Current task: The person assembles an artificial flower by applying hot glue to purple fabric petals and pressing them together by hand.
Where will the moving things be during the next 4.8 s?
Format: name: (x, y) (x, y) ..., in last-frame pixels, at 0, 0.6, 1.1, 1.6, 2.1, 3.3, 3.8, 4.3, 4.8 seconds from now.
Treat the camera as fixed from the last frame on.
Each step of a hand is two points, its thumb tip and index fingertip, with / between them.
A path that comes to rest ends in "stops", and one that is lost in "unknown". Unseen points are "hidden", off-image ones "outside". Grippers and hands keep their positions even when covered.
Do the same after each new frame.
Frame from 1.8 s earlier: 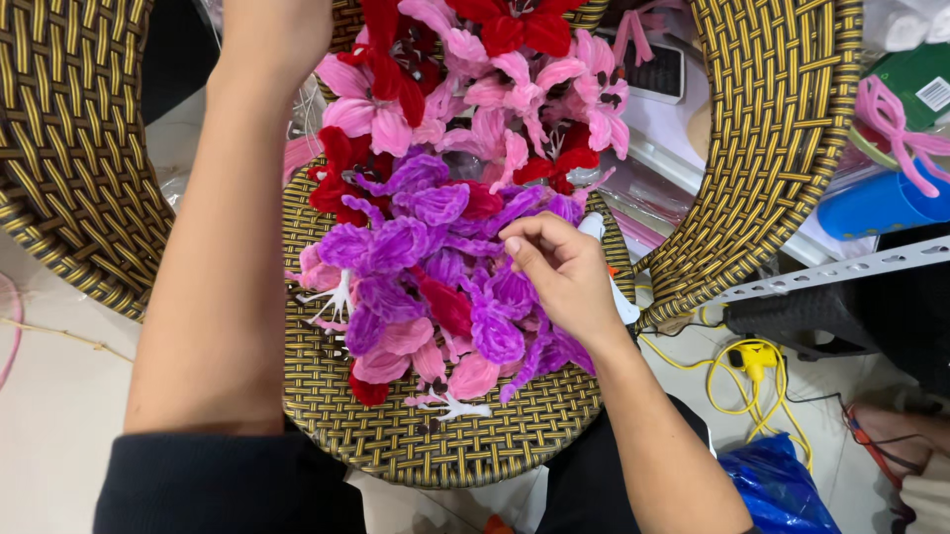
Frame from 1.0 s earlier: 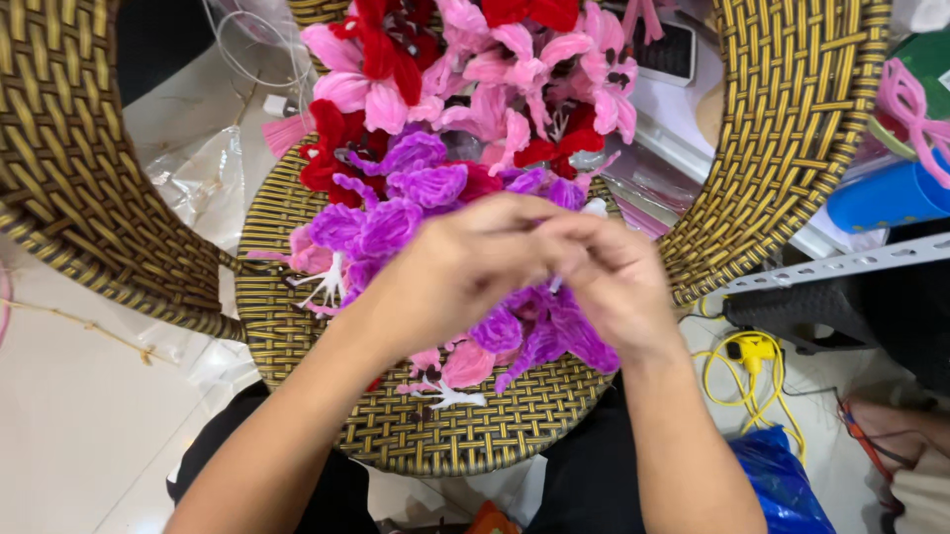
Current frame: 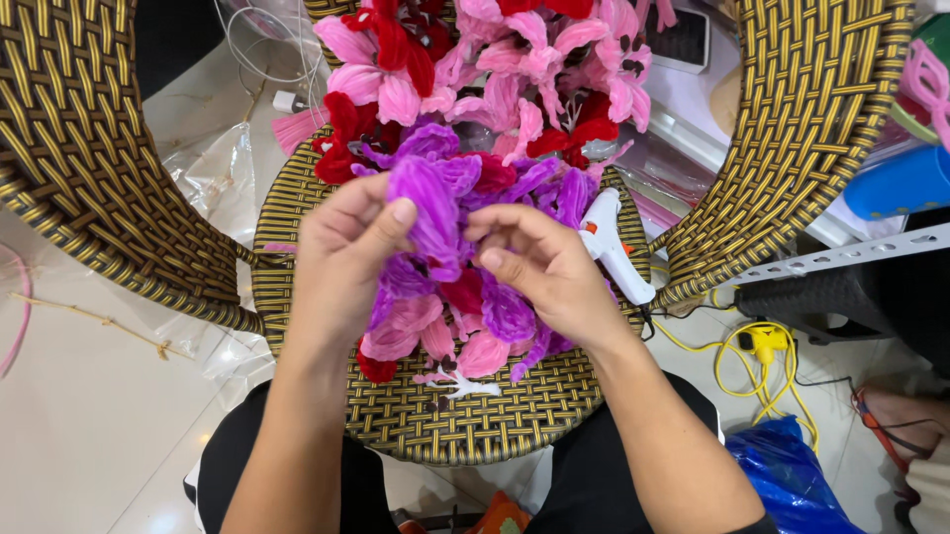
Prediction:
purple fabric petal: (425, 205) (449, 199) (427, 191) (443, 201) (502, 237) (380, 153) (472, 206) (465, 200) (482, 212)
purple fabric petal: hidden hidden hidden hidden hidden (485, 200) (510, 228) (528, 219) (528, 222)
left hand: (417, 204)/(427, 183) (472, 220)/(466, 208) (445, 199)/(437, 194) (458, 210)/(450, 193) (514, 267)/(506, 248) (397, 184)/(430, 177) (502, 257)/(488, 245) (503, 248)/(489, 228) (508, 253)/(502, 245)
right hand: (481, 252)/(468, 215) (471, 253)/(477, 237) (477, 249)/(465, 250) (461, 282)/(466, 306) (532, 232)/(511, 216) (490, 211)/(486, 194) (531, 215)/(515, 215) (559, 189)/(541, 197) (545, 194)/(531, 199)

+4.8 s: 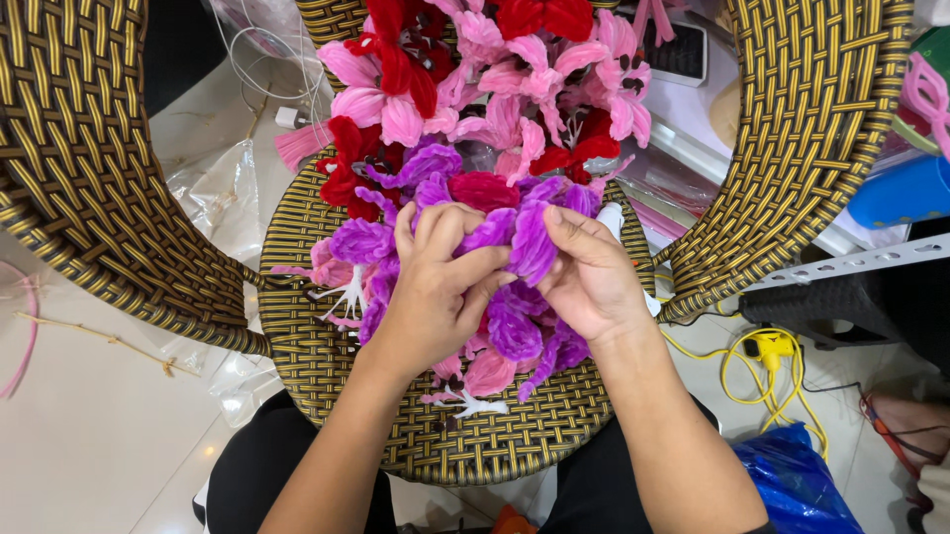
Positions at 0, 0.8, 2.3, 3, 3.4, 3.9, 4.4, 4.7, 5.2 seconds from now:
purple fabric petal: (487, 231) (463, 220) (466, 237) (468, 217) (465, 213) (431, 207) (465, 230) (474, 200) (474, 199)
purple fabric petal: (533, 243) (518, 241) (497, 248) (497, 248) (497, 248) (497, 248) (497, 248) hidden hidden
purple fabric petal: hidden hidden hidden (573, 213) (573, 213) (573, 207) (560, 198) (558, 220) (525, 230)
left hand: (514, 272)/(507, 264) (471, 234)/(472, 192) (472, 263)/(482, 202) (454, 259)/(491, 213) (446, 251)/(485, 209) (437, 222)/(435, 196) (473, 254)/(482, 225) (513, 258)/(502, 229) (501, 252)/(510, 248)
right hand: (548, 212)/(534, 216) (522, 239)/(533, 199) (533, 237)/(534, 256) (468, 293)/(475, 301) (494, 284)/(495, 290) (574, 207)/(566, 163) (568, 201)/(589, 183) (564, 208)/(573, 177) (532, 221)/(530, 218)

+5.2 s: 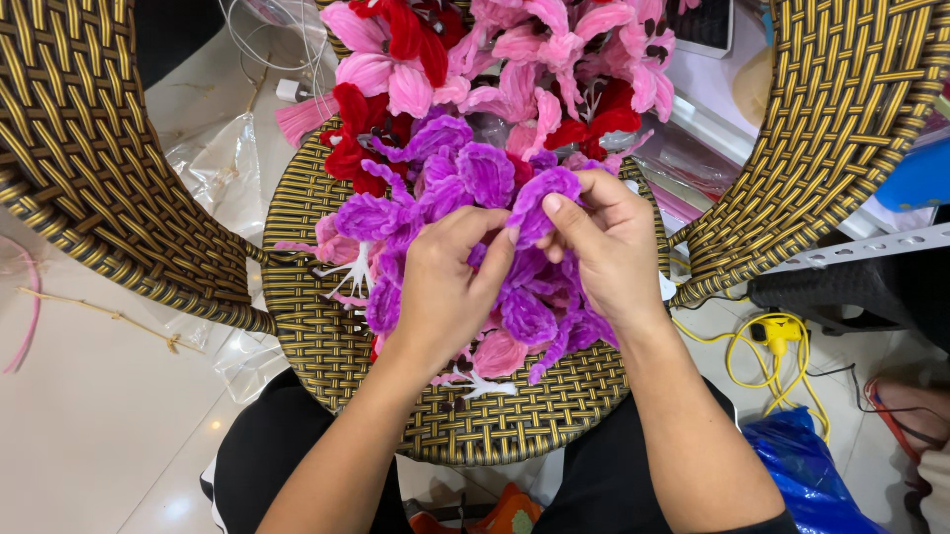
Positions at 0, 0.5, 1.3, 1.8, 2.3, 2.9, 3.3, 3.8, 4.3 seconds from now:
purple fabric petal: (540, 205) (550, 223) (544, 228) (533, 214) (512, 203) (504, 206) (479, 224) (484, 232) (496, 247)
left hand: (513, 229)/(523, 225) (522, 244)/(534, 242) (535, 257)/(535, 215) (516, 237)/(520, 262) (510, 235)/(512, 233) (515, 248)/(499, 193) (482, 216)/(466, 179) (470, 200)/(481, 224) (492, 210)/(499, 226)
right hand: (545, 197)/(544, 194) (566, 186)/(540, 189) (567, 185)/(548, 176) (542, 210)/(541, 200) (517, 234)/(520, 234) (535, 219)/(532, 219) (501, 244)/(500, 218) (495, 261)/(500, 258) (515, 243)/(505, 236)

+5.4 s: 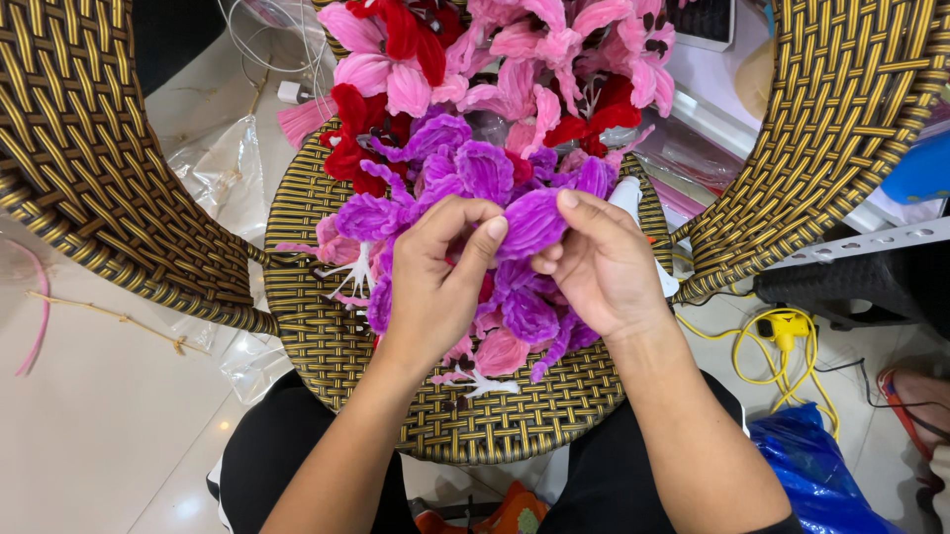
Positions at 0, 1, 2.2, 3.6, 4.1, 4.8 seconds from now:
purple fabric petal: (531, 224) (547, 241) (548, 239) (555, 245) (583, 255) (499, 206)
left hand: (498, 218)/(506, 227) (527, 244)/(540, 246) (530, 246)/(527, 233) (549, 282)/(550, 275) (526, 289)/(502, 254) (499, 231)/(491, 234)
right hand: (562, 197)/(550, 209) (561, 191)/(558, 221) (555, 193)/(537, 203) (585, 200)/(572, 220) (581, 187)/(568, 209) (510, 243)/(511, 249)

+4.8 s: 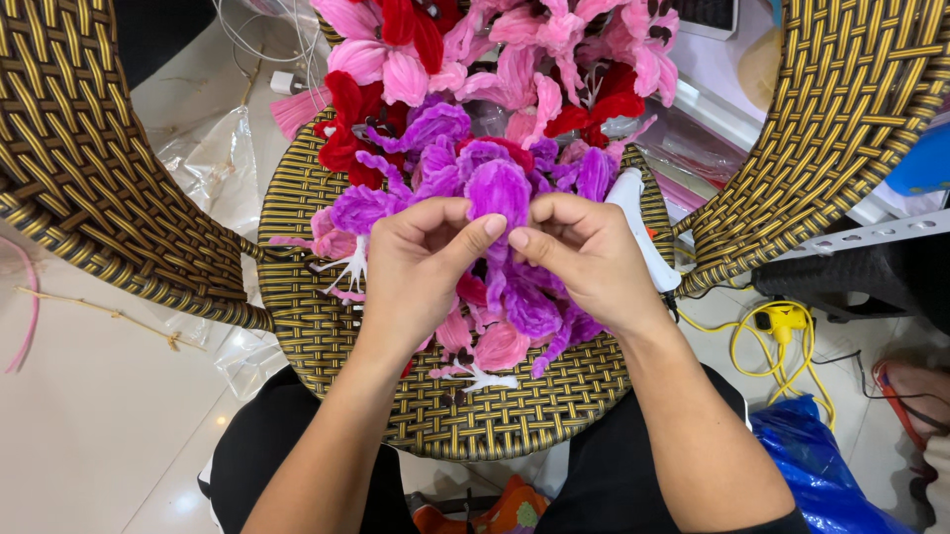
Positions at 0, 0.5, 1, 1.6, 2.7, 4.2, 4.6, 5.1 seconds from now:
purple fabric petal: (481, 160) (481, 160) (481, 160) (481, 160) (481, 160) (491, 160) (433, 178) (325, 137)
purple fabric petal: (499, 196) (514, 213) (519, 207) (519, 200) (519, 203) (517, 226) (537, 225) (564, 224)
left hand: (498, 222)/(491, 226) (519, 228)/(515, 234) (527, 252)/(529, 220) (506, 242)/(511, 208) (505, 235)/(499, 233) (469, 226)/(515, 155) (450, 195)/(450, 189) (336, 137)/(358, 122)
right hand: (510, 234)/(511, 241) (531, 249)/(531, 234) (527, 232)/(526, 224) (517, 229)/(525, 218) (542, 208)/(530, 222) (497, 210)/(501, 188) (465, 223)/(451, 207) (420, 217)/(400, 189)

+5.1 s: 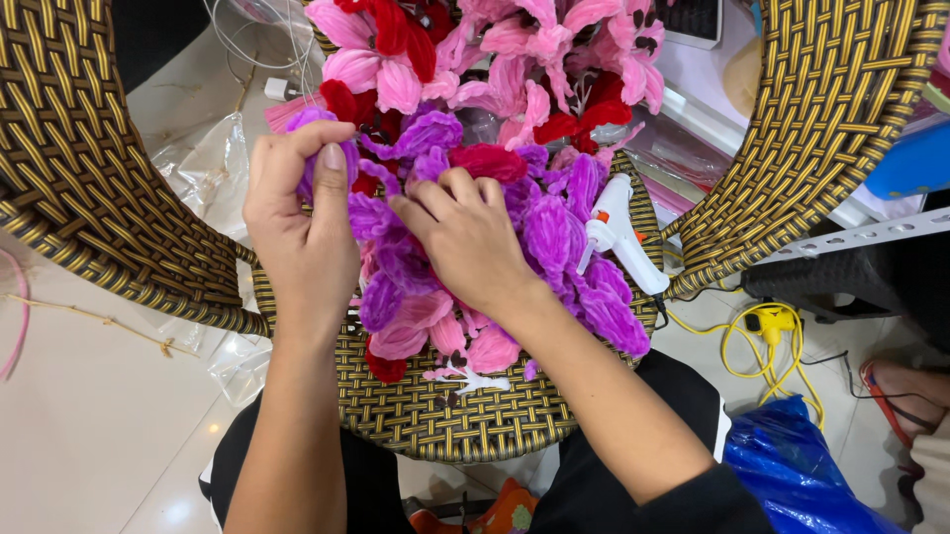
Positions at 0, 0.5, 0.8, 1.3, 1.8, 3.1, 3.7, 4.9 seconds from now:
white hot glue gun: (620, 233) (620, 233) (620, 233) (620, 233) (620, 233) (617, 222) (700, 266) (637, 274)
purple fabric petal: (319, 148) (379, 197) hidden hidden hidden hidden hidden hidden
purple fabric petal: (411, 237) (434, 148) (422, 184) (494, 201) (524, 206) (453, 198) (452, 179) (484, 199)
left hand: (330, 147)/(351, 132) (432, 187)/(416, 156) (439, 180)/(436, 204) (515, 245)/(471, 250) (519, 263)/(494, 255) (463, 202)/(454, 149) (450, 202)/(436, 137) (480, 220)/(476, 156)
right hand: (413, 223)/(393, 195) (490, 182)/(483, 187) (447, 256)/(449, 261) (516, 199)/(504, 194) (555, 182)/(534, 191) (607, 257)/(626, 221) (644, 289)/(648, 243) (593, 292)/(599, 264)

